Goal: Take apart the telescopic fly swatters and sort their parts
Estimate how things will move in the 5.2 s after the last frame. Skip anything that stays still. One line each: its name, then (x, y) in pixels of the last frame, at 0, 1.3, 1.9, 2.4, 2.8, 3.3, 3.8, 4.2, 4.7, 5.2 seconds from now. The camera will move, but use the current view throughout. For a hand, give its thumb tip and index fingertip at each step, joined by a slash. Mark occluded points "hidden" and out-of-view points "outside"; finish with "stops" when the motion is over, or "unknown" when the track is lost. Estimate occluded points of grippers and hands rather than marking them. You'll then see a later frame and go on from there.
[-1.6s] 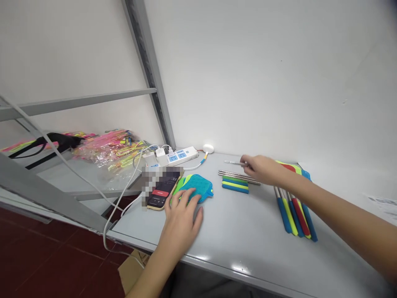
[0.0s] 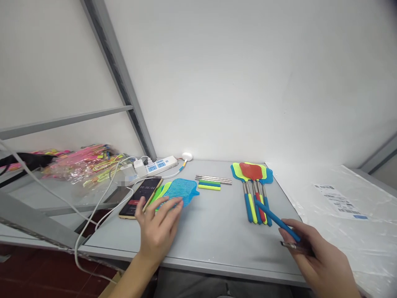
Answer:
blue mesh swatter head: (181, 192) (210, 210) stops
telescopic metal rod: (295, 246) (254, 200) (248, 202) (246, 203) (238, 210) (231, 207) (219, 206) (243, 208) (242, 223) (210, 217)
blue handle grip: (277, 220) (218, 228) (215, 227) (214, 227) (215, 230) (209, 225) (176, 213) (205, 218) (198, 255) (191, 237)
left hand: (180, 210)/(186, 207) (217, 234)/(213, 240) (215, 233)/(216, 234) (213, 233)/(215, 230) (213, 233)/(216, 234) (209, 228)/(212, 227) (152, 193)/(173, 198) (177, 194)/(198, 206) (180, 220)/(194, 238) (207, 228)/(210, 237)
right hand: (284, 237)/(282, 226) (253, 181)/(246, 198) (246, 183)/(241, 198) (244, 186)/(240, 197) (218, 203)/(212, 209) (241, 186)/(227, 201) (230, 188)/(216, 200) (249, 187)/(239, 201) (241, 194)/(233, 214) (217, 199)/(205, 196)

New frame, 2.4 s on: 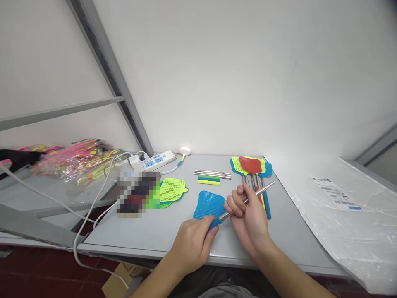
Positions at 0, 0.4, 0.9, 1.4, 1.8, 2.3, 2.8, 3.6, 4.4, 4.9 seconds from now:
blue mesh swatter head: (210, 205) (210, 205) (210, 205) (210, 205) (210, 205) (210, 205) (210, 205) (217, 196) (268, 206) (273, 212)
telescopic metal rod: (247, 199) (239, 207) (233, 206) (220, 204) (245, 206) (245, 223) (211, 215) (193, 200) (229, 220) (230, 222)
blue handle grip: (214, 223) (216, 226) (209, 221) (175, 211) (206, 216) (200, 256) (192, 236) (185, 219) (213, 229) (211, 231)
left hand: (214, 229)/(216, 226) (214, 230)/(217, 230) (209, 225)/(213, 223) (150, 192)/(172, 197) (176, 193)/(198, 205) (180, 221)/(196, 239) (208, 226)/(211, 234) (194, 212)/(197, 217) (217, 234)/(221, 226) (215, 234)/(219, 227)
right hand: (245, 182)/(241, 194) (219, 200)/(212, 206) (242, 183)/(228, 199) (230, 185)/(217, 198) (250, 184)/(241, 199) (244, 193)/(235, 214) (217, 197)/(205, 193) (220, 206)/(220, 210) (258, 213)/(252, 226) (255, 218)/(256, 235)

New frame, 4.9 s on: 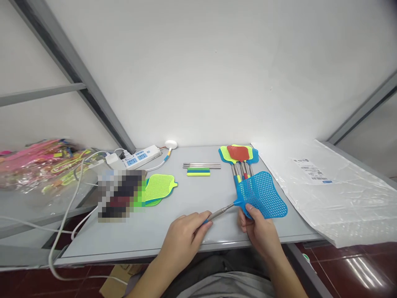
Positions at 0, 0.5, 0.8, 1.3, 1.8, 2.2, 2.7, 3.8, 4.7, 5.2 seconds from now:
blue mesh swatter head: (261, 195) (255, 199) (262, 204) (300, 219) (360, 248) (335, 244) (307, 230) (259, 197) (352, 205) (330, 210)
telescopic metal rod: (221, 211) (215, 217) (221, 220) (252, 233) (288, 235) (273, 238) (256, 231) (235, 237) (273, 210) (262, 219)
blue handle grip: (204, 222) (212, 227) (218, 231) (230, 239) (247, 232) (238, 238) (224, 235) hidden (212, 216) (199, 229)
left hand: (208, 225)/(212, 217) (203, 228)/(208, 218) (206, 231)/(211, 220) (237, 246)/(244, 222) (224, 191)/(235, 198) (217, 237)/(210, 249) (204, 240)/(194, 250) unknown
right hand: (245, 204)/(247, 219) (238, 209)/(244, 228) (241, 217)/(246, 235) (257, 213)/(259, 233) (314, 226)/(282, 226) (290, 219)/(267, 225) (273, 216)/(250, 220) (237, 221)/(233, 236) (259, 208)/(251, 211) (252, 217)/(248, 221)

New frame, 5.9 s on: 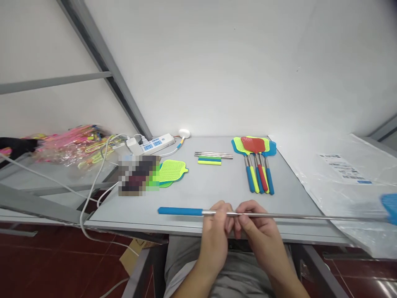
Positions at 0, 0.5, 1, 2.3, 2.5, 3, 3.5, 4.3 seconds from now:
blue mesh swatter head: (390, 209) (394, 205) outside outside outside outside outside outside
telescopic metal rod: (292, 216) (246, 201) (287, 201) (236, 217) (236, 208) (204, 204) (207, 213) (265, 217)
blue handle grip: (181, 211) (149, 197) (160, 207) (95, 240) (95, 215) (74, 219) (48, 222) (118, 219)
left hand: (223, 202)/(223, 225) (186, 188)/(182, 210) (200, 193)/(205, 216) (225, 199)/(221, 222) (197, 190)/(196, 213) (134, 185)/(152, 214) (131, 203)/(160, 223) (228, 199)/(240, 224)
right hand: (243, 211)/(241, 212) (280, 197)/(270, 198) (272, 198)/(266, 199) (263, 207)/(253, 212) (280, 200)/(271, 206) (312, 195)/(303, 200) (349, 196)/(336, 200) (285, 211)/(272, 222)

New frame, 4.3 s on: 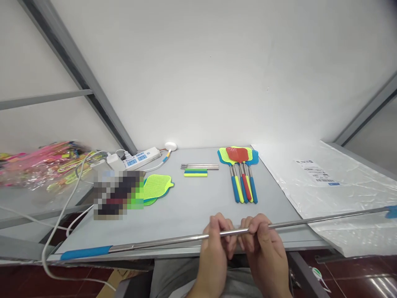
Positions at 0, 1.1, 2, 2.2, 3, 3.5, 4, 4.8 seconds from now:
blue mesh swatter head: (392, 213) (386, 209) (382, 202) (379, 204) (319, 202) (309, 205) (297, 206) (287, 203)
telescopic metal rod: (247, 230) (283, 221) (297, 213) (278, 215) (245, 212) (245, 215) (228, 215) (241, 216)
blue handle grip: (86, 252) (163, 235) (212, 222) (187, 218) (179, 216) (195, 220) (176, 221) (212, 224)
left hand: (211, 215)/(224, 241) (200, 209)/(212, 234) (190, 211)/(197, 235) (167, 205)/(175, 227) (164, 204)/(171, 225) (175, 208)/(182, 231) (157, 207)/(163, 231) (198, 216)/(199, 245)
right hand: (265, 222)/(253, 234) (267, 214)/(258, 231) (256, 212)/(242, 218) (265, 207)/(253, 209) (260, 207)/(255, 210) (277, 205)/(262, 204) (281, 205)/(273, 209) (267, 205)/(263, 205)

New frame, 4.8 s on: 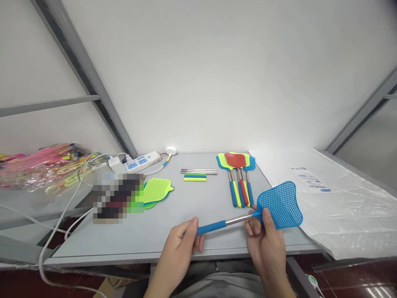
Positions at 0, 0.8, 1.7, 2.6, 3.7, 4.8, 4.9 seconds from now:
blue mesh swatter head: (280, 205) (240, 147) (233, 158) (231, 158) (228, 160) stops
telescopic metal rod: (239, 219) (235, 169) (237, 173) (234, 173) hidden hidden hidden
blue handle grip: (212, 227) (234, 184) hidden hidden hidden hidden hidden
second telescopic metal rod: hidden hidden hidden hidden (198, 171) (192, 161) (192, 158)
left hand: (198, 219)/(198, 248) (234, 184)/(235, 203) (241, 183)/(238, 192) (238, 184)/(235, 192) (195, 185)/(196, 179) (199, 192)/(195, 185) (200, 193)/(196, 186)
right hand: (263, 209)/(260, 209) (243, 215)/(243, 198) (248, 208)/(249, 194) (246, 208)/(246, 196) (217, 183)/(214, 176) (196, 170)/(197, 164) (197, 166)/(198, 165)

